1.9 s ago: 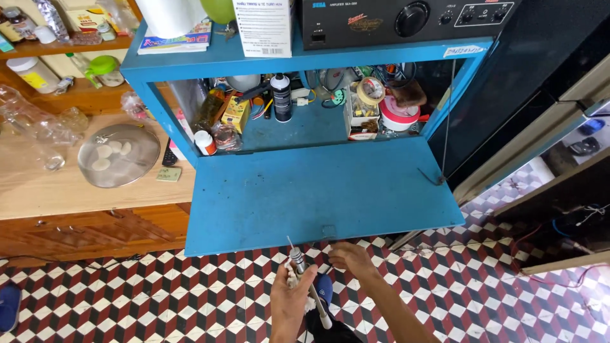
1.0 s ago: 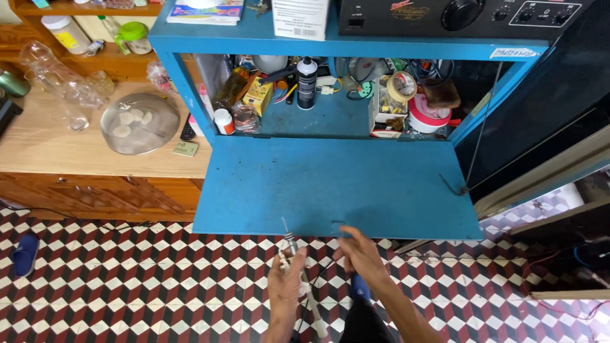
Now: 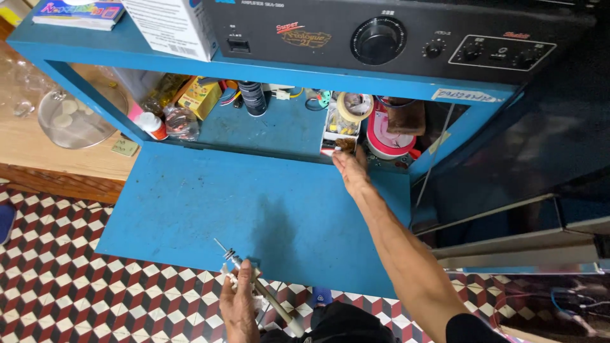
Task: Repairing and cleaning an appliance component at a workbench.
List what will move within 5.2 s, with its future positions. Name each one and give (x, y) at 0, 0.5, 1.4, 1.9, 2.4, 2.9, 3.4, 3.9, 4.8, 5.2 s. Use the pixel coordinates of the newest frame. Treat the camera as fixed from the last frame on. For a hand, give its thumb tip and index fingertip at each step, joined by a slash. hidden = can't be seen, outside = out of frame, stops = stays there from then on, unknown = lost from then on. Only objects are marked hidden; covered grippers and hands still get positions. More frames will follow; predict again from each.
metal piston rod with spring and plastic shaft: (257, 286) (262, 278) (242, 259) (229, 222) (241, 222) (244, 217) (245, 221) (243, 219) (258, 243) (252, 248)
crumpled white tissue: (238, 284) (243, 276) (232, 260) (220, 222) (233, 224) (236, 217) (238, 220) (233, 208) (246, 234) (240, 242)
black spray can with white top: (253, 98) (253, 98) (253, 98) (225, 91) (258, 105) (275, 113) stops
flat black laptop battery: (177, 84) (177, 84) (177, 84) (177, 84) (177, 84) (177, 84) (217, 120) (207, 113) (278, 138) (320, 152)
left hand: (247, 264)/(248, 268) (248, 258)/(249, 261) (238, 245)/(238, 247) (227, 210)/(228, 212) (242, 213)/(243, 217) (242, 203)/(245, 210) (245, 207)/(247, 214) (241, 200)/(245, 203) (255, 220)/(256, 226) (244, 230)/(250, 236)
right hand: (339, 153)/(346, 142) (353, 170)/(362, 156) (287, 157)/(287, 138) (254, 115)/(273, 93) (278, 112)/(299, 100) (272, 141)/(277, 122) (283, 142)/(277, 117) (280, 134)/(285, 129) (354, 129)/(371, 116) (307, 140)/(331, 111)

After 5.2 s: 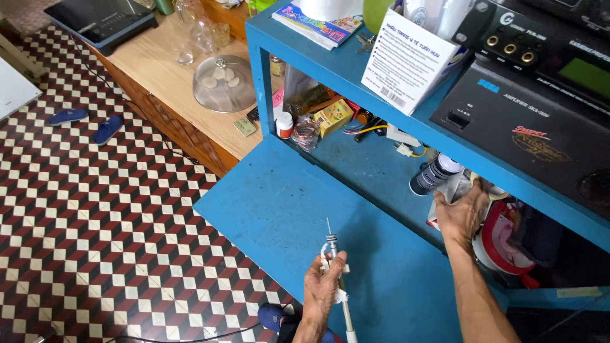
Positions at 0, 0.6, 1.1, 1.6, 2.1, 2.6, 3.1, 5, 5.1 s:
metal piston rod with spring and plastic shaft: (338, 276) (286, 297) (278, 313) (285, 327) outside (252, 338) (338, 263) outside outside
crumpled white tissue: (329, 263) (280, 302) (273, 319) (242, 325) (207, 332) outside hidden outside outside
black spray can with white top: (436, 174) (438, 177) (425, 187) (371, 224) outside (319, 326) (407, 287) hidden hidden
blue fold-down cabinet door: (338, 243) (338, 243) (338, 243) (338, 243) (338, 243) (338, 243) (395, 232) hidden hidden
left hand: (342, 254)/(339, 261) (285, 280)/(289, 280) (283, 297)/(279, 293) (293, 311)/(289, 302) (226, 323)/(230, 314) (264, 321)/(265, 309) (364, 262)/(356, 249) outside outside
right hand: (435, 193)/(481, 178) (415, 185)/(456, 183) (410, 186)/(444, 175) (357, 233)/(367, 218) outside/(288, 324) (308, 326)/(335, 306) (376, 283)/(418, 250) unknown

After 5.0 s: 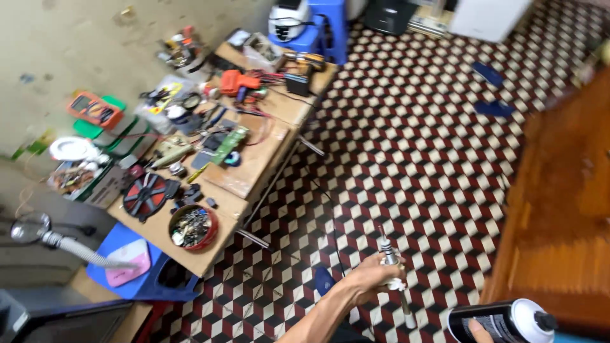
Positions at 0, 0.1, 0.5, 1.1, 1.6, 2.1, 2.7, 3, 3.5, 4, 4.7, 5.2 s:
metal piston rod with spring and plastic shaft: (396, 274) (358, 269) (252, 219) (243, 151) (233, 124) (220, 140) (212, 150) (211, 144) (194, 133) (191, 130) (187, 122) (192, 121)
crumpled white tissue: (395, 284) (361, 280) (263, 236) (251, 176) (242, 149) (247, 159) (229, 196) (221, 188) (213, 171) (207, 166) (208, 160) (220, 192)
black spray can with white top: hidden hidden (326, 156) (271, 89) (277, 95) (268, 98) stops
left hand: (406, 278)/(403, 268) (371, 269)/(369, 259) (266, 218)/(273, 218) (249, 171)/(252, 172) (243, 146)/(249, 151) (246, 156)/(249, 163) (224, 192)/(235, 195) (217, 194)/(221, 191) (219, 176)/(217, 174) (207, 175)/(214, 172) (207, 167)/(223, 164) (225, 197)/(226, 193)

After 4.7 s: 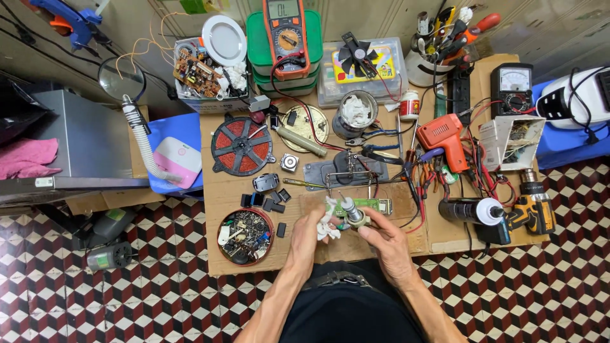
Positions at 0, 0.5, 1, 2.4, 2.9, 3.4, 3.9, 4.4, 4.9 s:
metal piston rod with spring and plastic shaft: (356, 216) (362, 213) (355, 209) (347, 202) (323, 234) (327, 223) (317, 244) (317, 244) (305, 236)
crumpled white tissue: (327, 224) (304, 204) (295, 168) stops
beige cylinder tube: (301, 141) (301, 141) (301, 141) (281, 185) (260, 207) (273, 211) (269, 213) (265, 255) (270, 258)
left hand: (319, 208)/(336, 218) (306, 205)/(311, 196) (297, 186)/(304, 194) (270, 175)/(283, 178) (248, 202)/(264, 204) (261, 207)/(274, 206) (255, 213)/(267, 213) (248, 253)/(263, 249) (253, 257)/(266, 254)
right hand: (361, 230)/(359, 207) (372, 221)/(364, 207) (367, 220)/(363, 208) (365, 222)/(357, 203) (334, 246)/(330, 228) (347, 248)/(337, 228) (391, 200)/(390, 200) (277, 270)/(261, 242) (280, 266)/(266, 245)

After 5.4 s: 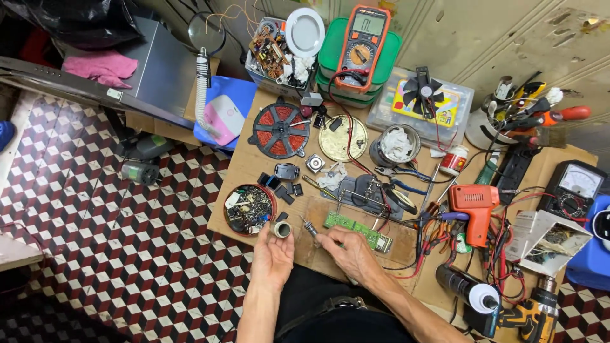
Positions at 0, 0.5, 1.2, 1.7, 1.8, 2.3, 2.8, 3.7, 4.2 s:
metal piston rod with spring and plastic shaft: (316, 235) (294, 230) stops
beige cylinder tube: (281, 230) (266, 231) (245, 229) (247, 211) (252, 216) (258, 224) (261, 227) stops
black headlamp with orange rim: (287, 171) (287, 171) (287, 171) (305, 167) (315, 181) (306, 249) (302, 274) (302, 283) (303, 282)
left hand: (267, 223)/(278, 224) (249, 225)/(261, 224) (231, 224)/(245, 220) (230, 210)/(247, 204) (235, 209)/(252, 205) (245, 216)/(261, 214) (248, 218)/(259, 220) stops
right hand: (322, 239)/(323, 242) (318, 173)/(320, 163) (289, 154)/(293, 138) (289, 177)/(301, 151) (295, 190)/(310, 162) (279, 264)/(296, 214) (274, 288)/(292, 238) (274, 300)/(291, 251) (277, 298)/(292, 250)

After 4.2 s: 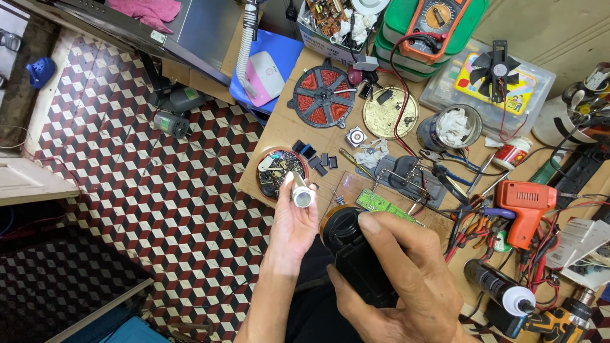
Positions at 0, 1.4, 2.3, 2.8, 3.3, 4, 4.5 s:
beige cylinder tube: (301, 192) (299, 190) (298, 191) (299, 192) (301, 194) (298, 191) (305, 210)
black headlamp with orange rim: (361, 254) (368, 243) (366, 243) (362, 243) (359, 243) (348, 243) (464, 238)
left hand: (288, 177)/(301, 181) (287, 172)/(301, 181) (288, 174)/(302, 180) (288, 175)/(300, 179) (287, 177)/(300, 179) (285, 173)/(299, 180) (314, 210)/(304, 203)
right hand: (335, 268)/(369, 220) (342, 258)/(386, 207) (343, 256)/(384, 205) (339, 258)/(378, 204) (336, 257)/(373, 204) (328, 259)/(361, 202) (444, 241)/(498, 204)

